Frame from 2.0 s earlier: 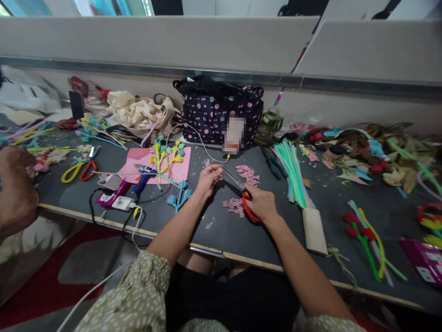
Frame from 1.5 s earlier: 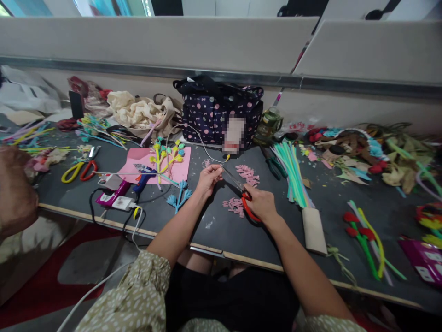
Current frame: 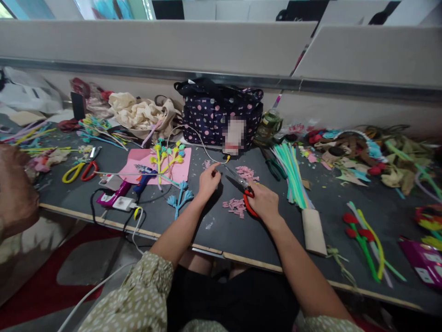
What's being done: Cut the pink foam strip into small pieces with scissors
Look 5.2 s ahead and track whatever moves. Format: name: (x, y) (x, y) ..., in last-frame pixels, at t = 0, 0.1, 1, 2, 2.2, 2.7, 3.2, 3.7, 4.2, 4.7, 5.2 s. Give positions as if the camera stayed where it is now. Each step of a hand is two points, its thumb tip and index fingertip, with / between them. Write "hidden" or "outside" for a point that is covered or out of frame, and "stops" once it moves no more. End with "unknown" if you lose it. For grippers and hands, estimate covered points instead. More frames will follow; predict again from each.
red and yellow handled scissors: (246, 195) (248, 194) (254, 191) (272, 178) (270, 178) (271, 178) (269, 179) (262, 178) stops
right hand: (250, 193)/(248, 180) (250, 192)/(249, 180) (254, 189)/(253, 179) (267, 176)/(267, 178) (265, 177)/(265, 177) (266, 176)/(266, 177) (264, 179)/(264, 176) (258, 181)/(260, 177) stops

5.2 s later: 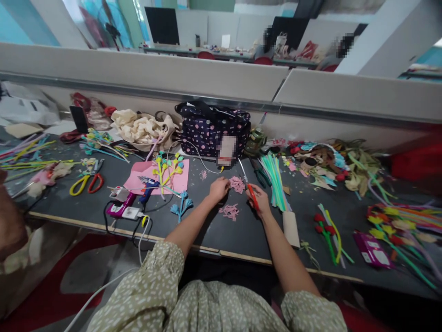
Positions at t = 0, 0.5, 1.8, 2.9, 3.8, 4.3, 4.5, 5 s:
red and yellow handled scissors: (249, 188) (252, 188) (249, 187) (239, 199) stops
small pink foam strip: hidden hidden (224, 177) (213, 179) stops
left hand: (230, 187)/(230, 186) (229, 185)/(229, 185) (228, 176)/(225, 177) (214, 176)/(213, 176) stops
right hand: (246, 192)/(247, 185) (249, 191)/(250, 185) (247, 192)/(248, 185) (239, 202)/(242, 190) (236, 202)/(239, 191) stops

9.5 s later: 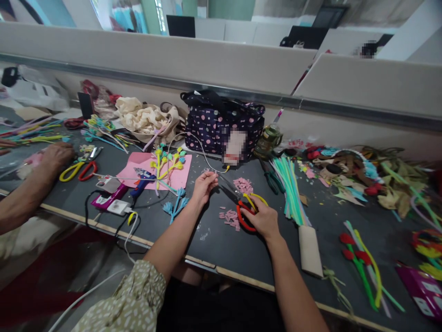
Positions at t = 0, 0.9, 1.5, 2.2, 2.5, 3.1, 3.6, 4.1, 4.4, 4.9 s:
small pink foam strip: (215, 178) (216, 179) (216, 179) (218, 179) (218, 179) (217, 180) (218, 179) (218, 179) (217, 178) (224, 182)
left hand: (217, 176)/(214, 175) (219, 176)/(217, 175) (220, 175)/(217, 177) (219, 176)/(218, 176) (220, 177)/(218, 177) (220, 177)/(217, 177) (220, 177)/(218, 177) (219, 176)/(217, 176) (218, 176)/(216, 176) (226, 181)/(225, 181)

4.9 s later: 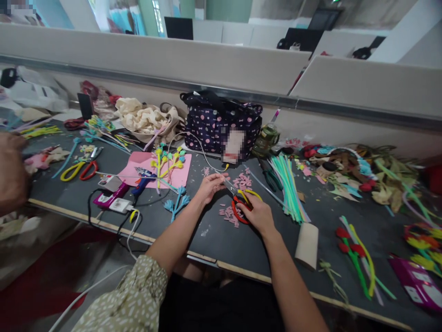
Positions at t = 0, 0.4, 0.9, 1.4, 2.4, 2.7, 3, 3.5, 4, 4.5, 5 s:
red and yellow handled scissors: (238, 198) (239, 198) (240, 198) (240, 198) (240, 198) (240, 198) (240, 198) (239, 198) (244, 191) stops
small pink foam strip: (224, 179) (224, 177) (225, 176) (225, 176) (226, 176) (226, 176) (226, 176) (225, 176) (222, 175) (216, 172) (220, 174)
long clear plastic sleeve: (264, 186) (264, 186) (263, 184) (265, 180) (305, 177) hidden hidden hidden hidden hidden hidden
left hand: (225, 179)/(224, 179) (226, 179)/(225, 180) (226, 180)/(225, 180) (225, 180)/(225, 180) (226, 179)/(225, 179) (226, 179)/(225, 179) (225, 179)/(224, 179) (225, 179)/(224, 179) (220, 174)/(218, 174) (218, 174)/(217, 170) (224, 179)/(222, 178)
right hand: (239, 203)/(241, 191) (242, 202)/(243, 192) (275, 198)/(275, 191) (283, 196)/(282, 193) (313, 186)/(313, 186) unknown

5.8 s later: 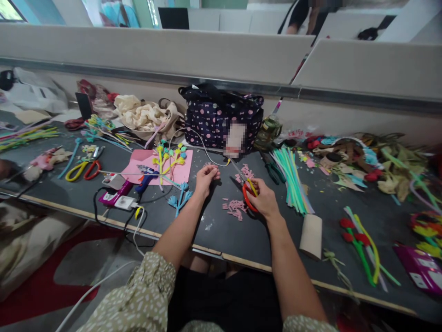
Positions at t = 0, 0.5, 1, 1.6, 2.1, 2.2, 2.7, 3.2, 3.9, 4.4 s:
right hand: (246, 191)/(249, 181) (244, 192)/(244, 185) (240, 195)/(244, 182) (241, 195)/(242, 185) (241, 195)/(242, 186) (241, 195)/(242, 186) (240, 195)/(241, 186) (240, 195)/(241, 186) (243, 193)/(246, 183) (244, 191)/(251, 182)

